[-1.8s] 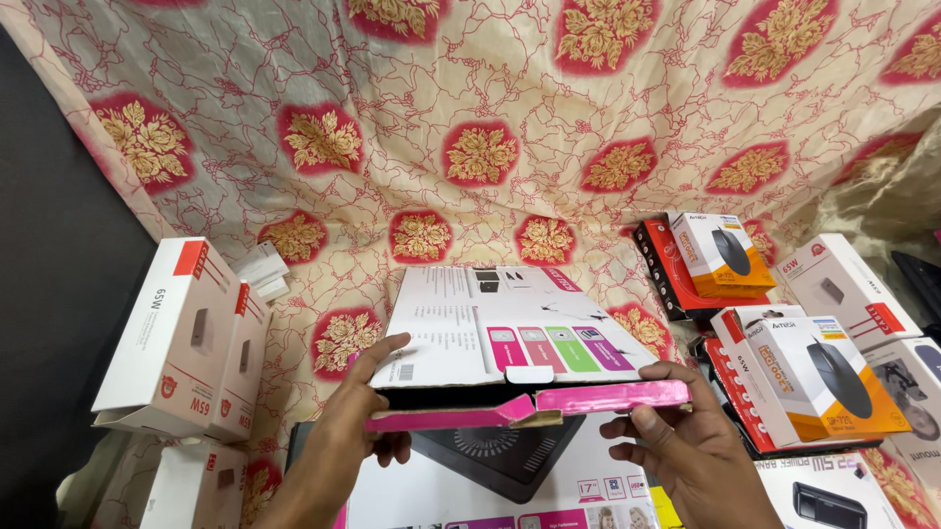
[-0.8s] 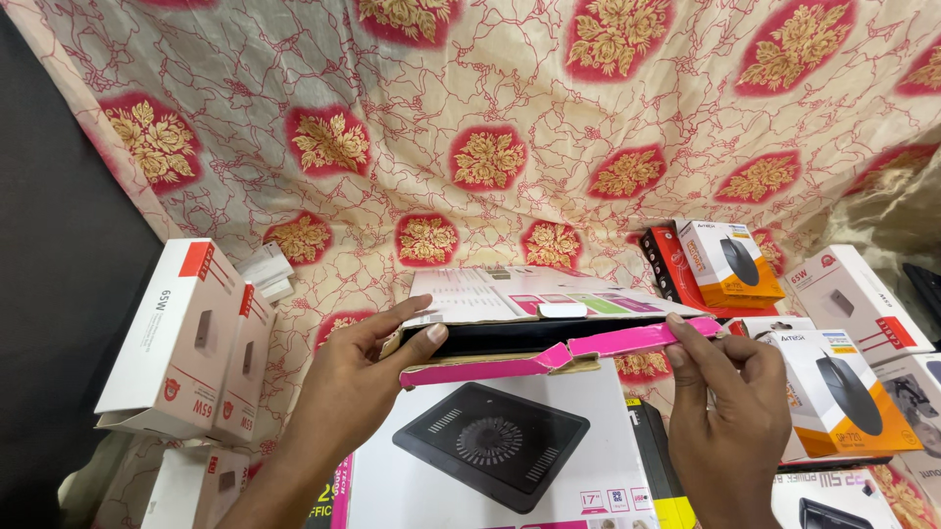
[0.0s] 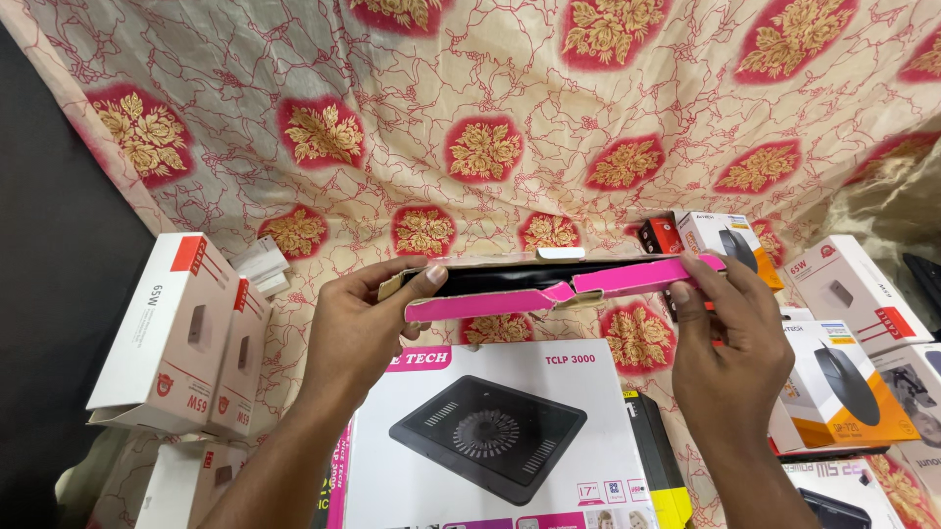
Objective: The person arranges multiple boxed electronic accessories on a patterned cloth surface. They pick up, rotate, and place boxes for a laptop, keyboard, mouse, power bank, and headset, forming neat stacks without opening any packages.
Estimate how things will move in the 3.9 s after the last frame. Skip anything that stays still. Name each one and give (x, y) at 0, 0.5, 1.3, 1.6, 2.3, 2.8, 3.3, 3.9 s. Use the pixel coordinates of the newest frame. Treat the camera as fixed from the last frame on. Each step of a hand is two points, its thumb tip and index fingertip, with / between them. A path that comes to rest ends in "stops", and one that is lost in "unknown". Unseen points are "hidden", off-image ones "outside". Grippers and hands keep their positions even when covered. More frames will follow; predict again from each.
white and pink Nice Tech cooling pad box: (551, 285) (538, 250) (533, 242) (536, 238) (546, 234) (558, 232) (559, 226) (538, 224)
left hand: (442, 276)/(430, 272) (433, 243)/(428, 247) (428, 221)/(423, 235) (405, 236)/(422, 234) (439, 224)/(402, 195) (484, 257)/(485, 213) (479, 247)/(479, 202) (453, 226)/(454, 182)
right hand: (678, 288)/(691, 258) (674, 239)/(676, 219) (685, 239)/(683, 224) (683, 219)/(694, 202) (682, 208)/(698, 197) (681, 201)/(701, 184) (673, 200)/(693, 173) (662, 201)/(679, 165)

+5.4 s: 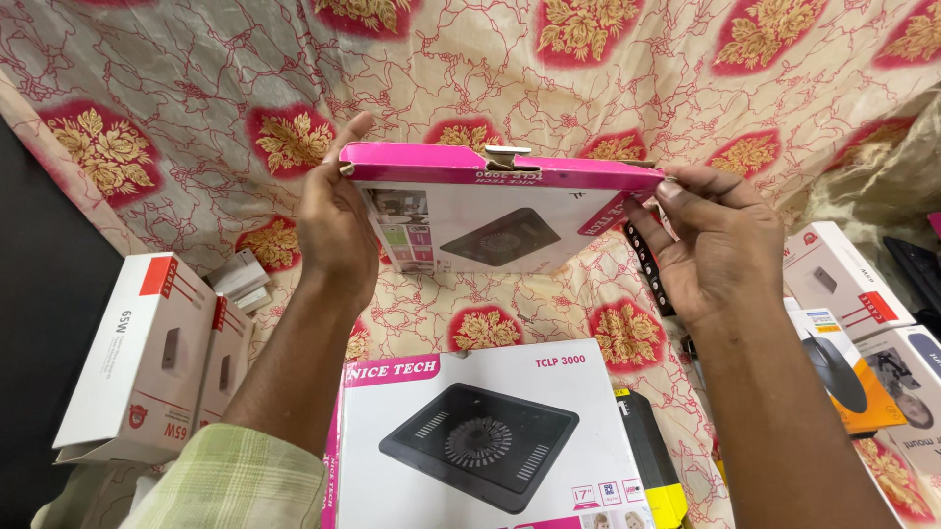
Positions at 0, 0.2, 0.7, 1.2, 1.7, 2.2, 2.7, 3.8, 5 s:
left hand: (325, 157)/(367, 115) (336, 154)/(380, 135) (385, 146)/(380, 155) (387, 136)/(388, 147) (389, 139)/(390, 152) (394, 134)/(394, 147) (392, 135)/(396, 147) (394, 135)/(394, 146) (403, 137)/(419, 144)
right hand: (671, 187)/(683, 172) (671, 183)/(681, 168) (646, 167)/(650, 147) (657, 172)/(654, 156) (671, 168)/(666, 158) (665, 164)/(658, 160) (651, 163)/(642, 162) (612, 163)/(604, 153) (505, 148)/(513, 150)

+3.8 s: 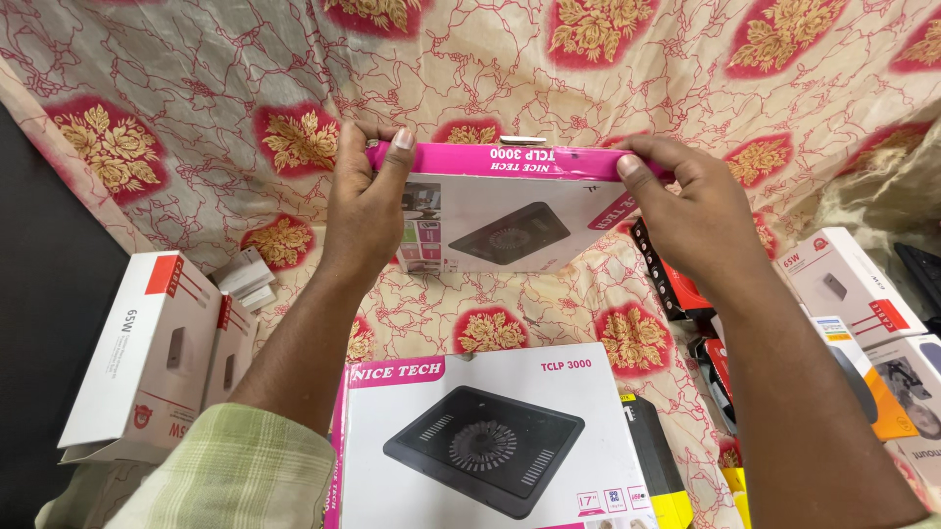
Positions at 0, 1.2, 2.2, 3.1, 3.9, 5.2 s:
white and pink Nice Tech cooling pad box: (510, 210) (498, 200) (491, 229) (541, 351) (511, 382) (475, 300)
left hand: (399, 133)/(400, 144) (408, 135)/(425, 142) (396, 187)/(388, 151) (302, 313)/(360, 296) (301, 354)/(333, 353) (343, 317)/(356, 307)
right hand: (620, 161)/(612, 151) (512, 146)/(519, 148) (497, 217)/(489, 190) (824, 277)/(771, 252) (723, 347)/(680, 342) (628, 294)/(616, 285)

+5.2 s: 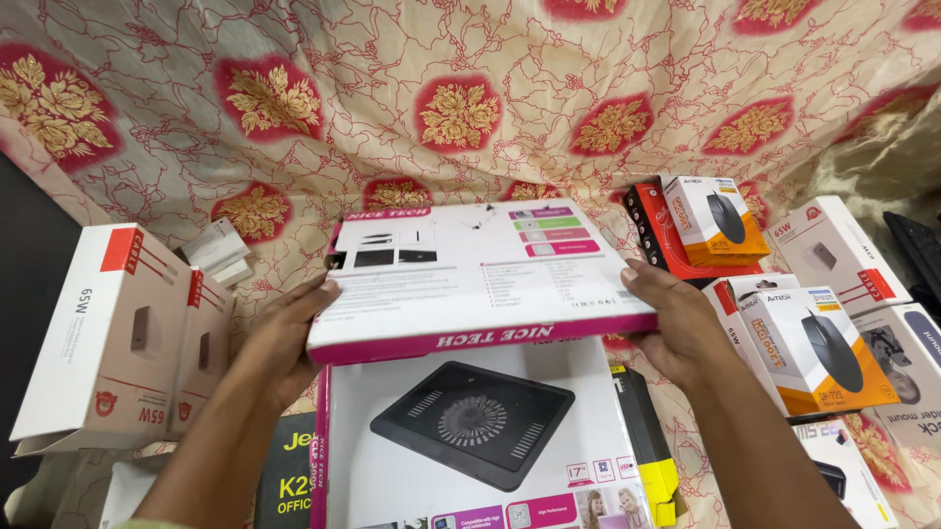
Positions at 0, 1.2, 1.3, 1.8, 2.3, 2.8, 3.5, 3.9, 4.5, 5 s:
white and pink Nice Tech cooling pad box: (473, 276) (456, 241) (456, 245) (461, 272) (483, 302) stops
white and pink Nice Tech cooling pad box: (470, 433) (470, 433) (470, 433) (470, 433) (477, 452) (476, 452) (480, 462) (500, 454) (528, 442) (544, 452)
left hand: (330, 288)/(344, 277) (394, 338)/(348, 285) (392, 339)/(349, 291) (390, 338)/(328, 301) (375, 389)/(330, 363) (354, 384)/(348, 376) (356, 378)/(341, 378) (332, 363)/(326, 347) (266, 364)/(314, 362) (284, 365)/(282, 372)
right hand: (630, 271)/(616, 260) (588, 325)/(595, 325) (585, 326)/(592, 330) (580, 333)/(591, 344) (590, 388)/(624, 347) (592, 380)/(605, 362) (611, 371)/(607, 366) (678, 345)/(670, 321) (835, 353)/(761, 329) (829, 363)/(783, 342)

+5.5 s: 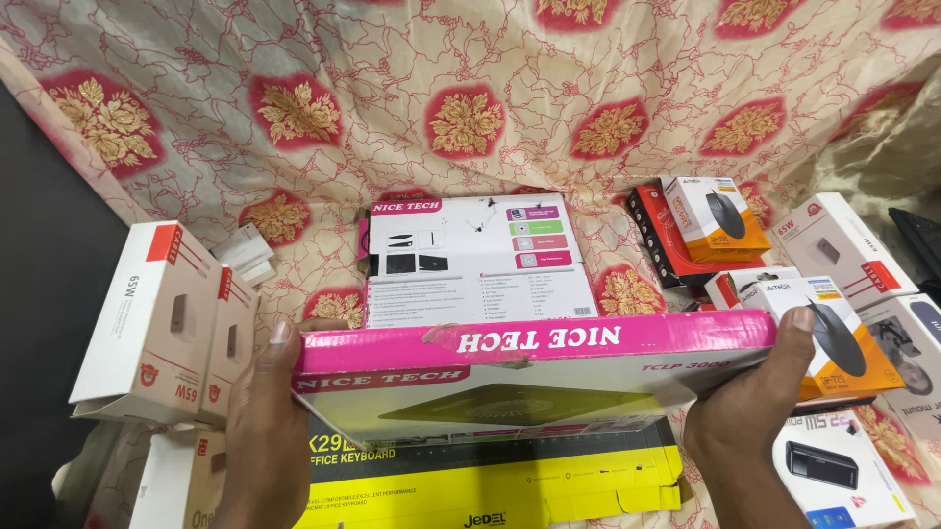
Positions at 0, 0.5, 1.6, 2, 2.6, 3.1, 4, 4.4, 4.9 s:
white and pink Nice Tech cooling pad box: (526, 386) (514, 383) (521, 415) (528, 413) (524, 407) (527, 408) (518, 391) stops
left hand: (273, 329)/(327, 346) (307, 377)/(286, 342) (239, 404)/(277, 394) (309, 390)/(341, 415) (317, 374)/(338, 393) (238, 426)/(260, 395) (265, 395)/(284, 374) (264, 408)/(279, 377) (248, 397)/(279, 405)
right hand: (809, 319)/(767, 303) (802, 315)/(757, 296) (792, 344)/(702, 356) (732, 350)/(672, 343) (746, 348)/(681, 349) (775, 367)/(742, 355) (756, 347)/(725, 329) (761, 355)/(735, 334) (760, 354)/(732, 337)

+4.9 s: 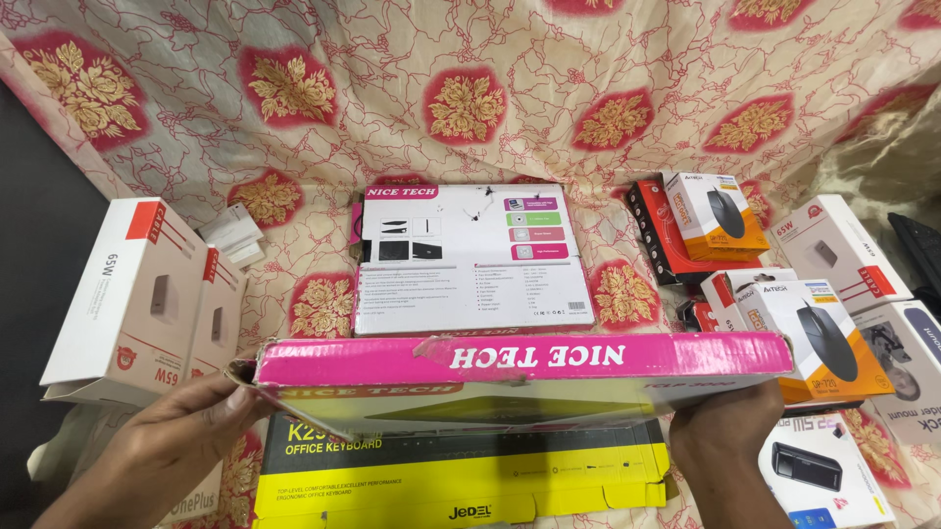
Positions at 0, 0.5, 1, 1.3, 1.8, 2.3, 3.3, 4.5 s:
white and pink Nice Tech cooling pad box: (518, 386) (518, 390) (516, 384) (519, 388) (518, 389) (509, 383) (492, 385) (471, 379)
left hand: (236, 385)/(268, 392) (245, 392)/(288, 387) (258, 378)/(293, 369) (261, 379)/(311, 369) (275, 372)/(301, 348) (290, 382)/(296, 356) (242, 365)/(275, 350) (244, 378)/(302, 371)
right hand: (758, 349)/(730, 332) (749, 355)/(714, 344) (745, 354)/(711, 340) (744, 358)/(710, 345) (743, 356)/(712, 341) (748, 347)/(718, 332) (727, 345)/(692, 332) (679, 325)/(644, 321)

